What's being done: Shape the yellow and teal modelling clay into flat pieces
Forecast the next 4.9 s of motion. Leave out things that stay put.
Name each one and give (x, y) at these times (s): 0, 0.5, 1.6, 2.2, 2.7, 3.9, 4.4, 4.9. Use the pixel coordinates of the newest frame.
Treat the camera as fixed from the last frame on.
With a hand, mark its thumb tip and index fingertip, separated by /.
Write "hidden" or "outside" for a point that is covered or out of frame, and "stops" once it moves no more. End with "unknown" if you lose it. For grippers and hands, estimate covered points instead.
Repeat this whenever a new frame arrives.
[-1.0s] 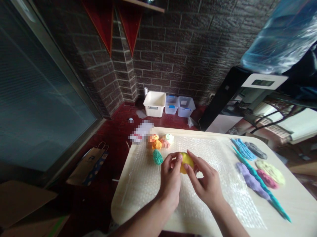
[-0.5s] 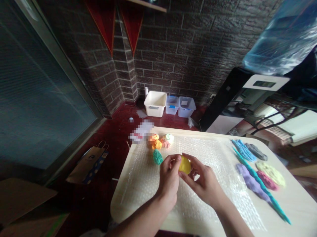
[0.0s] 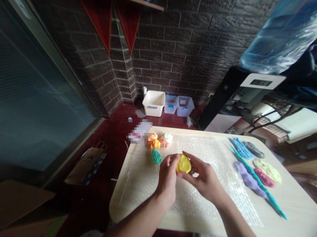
yellow modelling clay: (183, 163) (185, 161) (177, 165) (177, 162) (189, 164) (188, 171) (190, 175) (190, 171)
left hand: (179, 154)/(179, 160) (180, 153)/(181, 154) (174, 149)/(179, 160) (173, 148)/(179, 157) (183, 155)/(184, 166) (186, 157)/(187, 169) stops
right hand: (179, 173)/(181, 153) (182, 172)/(186, 150) (183, 168)/(180, 155) (182, 165)/(183, 152) (188, 166)/(186, 149) (189, 168)/(182, 156) (190, 165)/(182, 156) (195, 164)/(186, 156)

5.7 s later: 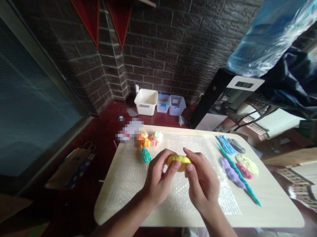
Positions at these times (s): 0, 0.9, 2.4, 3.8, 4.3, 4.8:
yellow modelling clay: (178, 162) (176, 168) (174, 168) (183, 162) (183, 164) (182, 165)
left hand: (178, 160)/(179, 164) (174, 160)/(174, 169) (171, 157)/(173, 170) (182, 156)/(183, 152) (181, 155)/(184, 153) (180, 153)/(181, 156)
right hand: (187, 165)/(182, 151) (179, 170)/(174, 155) (176, 172)/(174, 151) (186, 163)/(184, 145) (184, 164)/(183, 148) (184, 163)/(179, 150)

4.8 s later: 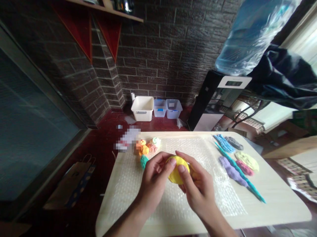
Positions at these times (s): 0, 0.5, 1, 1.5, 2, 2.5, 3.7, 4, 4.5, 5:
yellow modelling clay: (178, 169) (179, 166) (176, 167) (177, 165) (175, 165) (177, 166) (177, 165) stops
left hand: (175, 158)/(177, 160) (177, 161)/(176, 154) (175, 159)/(176, 153) (175, 158)/(175, 151) (175, 158)/(175, 153) (174, 156)/(175, 153) (173, 158)/(174, 154) (173, 159)/(173, 153) stops
right hand: (179, 167)/(175, 154) (180, 168)/(179, 151) (177, 169)/(174, 152) (174, 174)/(174, 153) (179, 169)/(176, 149) (176, 168)/(173, 152) (179, 169)/(176, 153) (179, 169)/(175, 152) (178, 171)/(173, 154) (179, 168)/(176, 152)

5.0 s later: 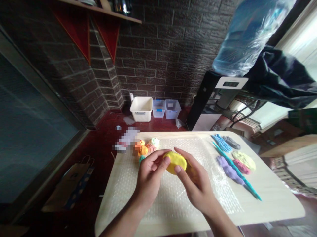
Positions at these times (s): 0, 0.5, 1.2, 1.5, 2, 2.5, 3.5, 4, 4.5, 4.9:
left hand: (170, 157)/(172, 151) (170, 157)/(171, 153) (167, 155)/(167, 153) (170, 156)/(172, 153) (169, 156)/(171, 153) (169, 156)/(170, 153) (174, 158)/(175, 157) (175, 159)/(176, 160) (178, 162)/(178, 159) (176, 161)/(177, 156)

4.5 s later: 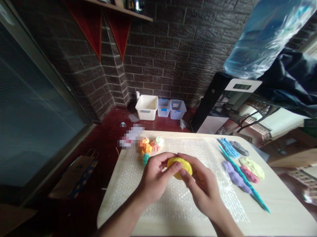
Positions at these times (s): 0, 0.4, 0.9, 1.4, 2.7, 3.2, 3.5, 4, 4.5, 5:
left hand: (184, 164)/(184, 160) (182, 162)/(183, 157) (180, 158)/(183, 155) (182, 160)/(183, 155) (178, 157)/(180, 154) (177, 156)/(177, 155) (178, 158)/(177, 156) (180, 159)/(180, 158) (179, 158)/(177, 154) (179, 159)/(182, 155)

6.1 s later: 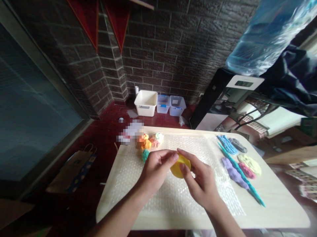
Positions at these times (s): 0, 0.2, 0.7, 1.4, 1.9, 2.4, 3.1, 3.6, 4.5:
yellow modelling clay: (180, 165) (181, 165) (180, 162) (179, 160) (179, 164) (179, 163) (176, 158) (176, 159) (174, 156)
left hand: (181, 154)/(185, 154) (181, 155)/(186, 153) (179, 152)/(182, 148) (176, 150)/(177, 148) (179, 152)/(181, 152) (178, 152)/(178, 152) (174, 149)/(173, 147) (179, 153)/(177, 148) (172, 149)/(169, 149)
right hand: (182, 166)/(177, 152) (182, 163)/(178, 150) (182, 163)/(179, 150) (174, 173)/(181, 146) (177, 172)/(176, 151) (177, 169)/(175, 151) (179, 166)/(179, 147) (181, 164)/(178, 147) (172, 168)/(182, 143)

